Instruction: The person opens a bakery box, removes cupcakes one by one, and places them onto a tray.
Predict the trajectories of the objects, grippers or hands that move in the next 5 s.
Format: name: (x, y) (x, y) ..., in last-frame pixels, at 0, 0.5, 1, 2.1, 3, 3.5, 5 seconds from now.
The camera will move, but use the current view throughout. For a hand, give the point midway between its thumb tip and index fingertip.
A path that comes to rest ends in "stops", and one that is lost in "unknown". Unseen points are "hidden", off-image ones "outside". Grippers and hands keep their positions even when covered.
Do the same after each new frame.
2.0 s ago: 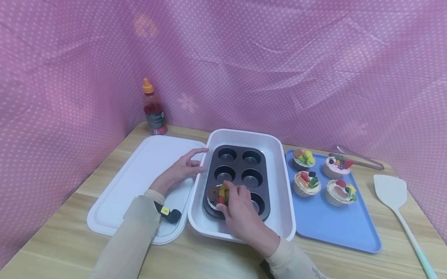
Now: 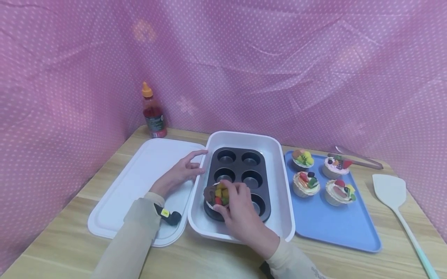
chocolate cupcake with fruit topping: (217, 196) (223, 192) (240, 180) (303, 168) (322, 176) (317, 187) (315, 210)
right hand: (214, 194) (220, 188) (238, 177) (305, 163) (324, 171) (318, 181) (315, 206)

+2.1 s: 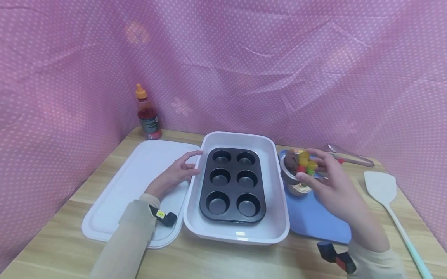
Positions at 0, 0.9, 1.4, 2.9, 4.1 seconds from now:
chocolate cupcake with fruit topping: (296, 167) (315, 174) (310, 185) (309, 208) (308, 208)
right hand: (298, 161) (316, 169) (311, 179) (308, 203) (309, 205)

